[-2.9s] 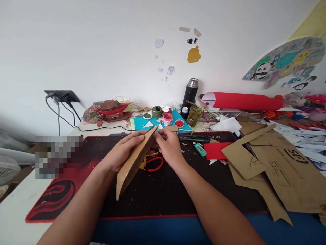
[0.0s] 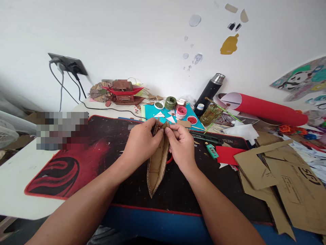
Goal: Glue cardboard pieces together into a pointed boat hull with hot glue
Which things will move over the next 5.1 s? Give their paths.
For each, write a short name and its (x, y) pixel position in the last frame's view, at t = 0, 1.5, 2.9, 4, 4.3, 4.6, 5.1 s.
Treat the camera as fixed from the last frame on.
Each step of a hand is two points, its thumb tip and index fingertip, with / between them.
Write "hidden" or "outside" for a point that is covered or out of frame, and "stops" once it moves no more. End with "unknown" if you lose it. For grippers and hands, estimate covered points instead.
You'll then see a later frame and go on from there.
cardboard boat hull: (158, 158) (158, 165) (154, 151) (157, 149) (155, 146) (151, 132) (128, 113)
left hand: (161, 129)/(157, 134) (162, 134)/(160, 137) (154, 126)/(148, 129) (170, 137)/(166, 131) (167, 128)/(168, 127) (155, 110)/(159, 113) (114, 85)/(134, 94)
right hand: (165, 128)/(166, 130) (168, 129)/(169, 137) (162, 129)/(162, 132) (166, 124)/(166, 134) (168, 123)/(167, 131) (172, 122)/(168, 128) (157, 137)/(164, 146)

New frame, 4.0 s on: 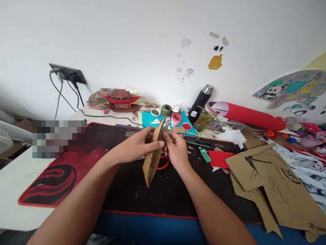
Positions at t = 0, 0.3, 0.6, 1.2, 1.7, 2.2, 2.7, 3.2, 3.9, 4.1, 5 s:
cardboard boat hull: (154, 154) (152, 152) (148, 138) (127, 121) (122, 118) (116, 117) (135, 131) (141, 137) (144, 138) (145, 138) (150, 142)
yellow hot glue gun: hidden hidden (151, 150) (151, 150) (147, 146) (159, 134) (183, 131) (180, 133) (181, 123) (184, 126) (188, 128)
left hand: (166, 143)/(162, 137) (163, 134)/(164, 134) (152, 119)/(155, 121) (115, 97)/(133, 103) (109, 94)/(127, 97) (100, 92)/(122, 95) (137, 110)/(144, 116) (149, 118)/(148, 123) (151, 121)/(150, 125) (153, 121)/(151, 124) (162, 130)/(154, 126)
right hand: (162, 131)/(162, 140) (164, 130)/(163, 137) (167, 129)/(164, 135) (154, 142)/(160, 151) (144, 152)/(153, 158) (157, 139)/(162, 146) (185, 136)/(173, 138) (183, 135)/(172, 139) (186, 121)/(173, 132) (187, 124)/(174, 135) (181, 127)/(176, 140)

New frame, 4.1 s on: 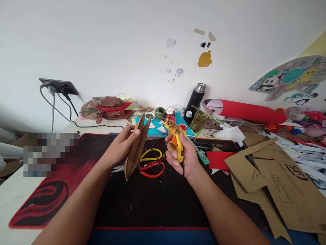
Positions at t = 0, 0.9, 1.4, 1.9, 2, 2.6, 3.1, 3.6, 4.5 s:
left hand: (142, 129)/(143, 131) (152, 137)/(146, 132) stops
right hand: (178, 129)/(166, 141) (171, 133)/(169, 145) (170, 133)/(170, 147) (170, 133)/(171, 148) stops

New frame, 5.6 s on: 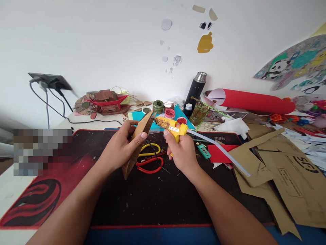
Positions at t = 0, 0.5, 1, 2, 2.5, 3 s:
right hand: (164, 129)/(166, 143) (165, 129)/(168, 146) (162, 131)/(166, 147) (161, 131)/(165, 148) (160, 132)/(163, 148) (158, 133)/(159, 146)

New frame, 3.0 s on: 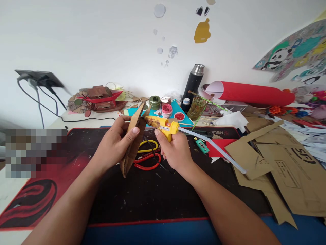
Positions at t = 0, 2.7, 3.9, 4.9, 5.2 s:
cardboard boat hull: (132, 140) (133, 141) (133, 141) (116, 129) (103, 127)
yellow hot glue gun: (164, 125) (164, 125) (172, 120) (168, 120) (139, 142)
left hand: (141, 126)/(138, 122) (139, 126)/(137, 122) (142, 127)/(138, 122) (103, 105)/(119, 110) (71, 96)/(112, 103)
right hand: (154, 129)/(156, 142) (154, 129)/(156, 141) (162, 124)/(166, 141) (159, 125)/(162, 138) (139, 149)/(145, 148)

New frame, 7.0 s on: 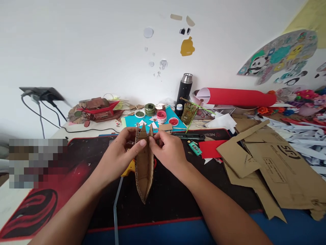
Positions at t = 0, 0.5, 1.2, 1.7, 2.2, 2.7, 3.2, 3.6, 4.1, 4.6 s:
cardboard boat hull: (144, 163) (150, 161) (150, 164) (152, 165) stops
right hand: (150, 138)/(152, 143) (153, 132)/(155, 135) (152, 134)/(154, 141) (152, 134)/(154, 140) (152, 134)/(155, 141) (152, 134)/(155, 141) (150, 133)/(155, 140) (149, 132)/(155, 138) (149, 133)/(152, 135) (149, 132)/(150, 133)

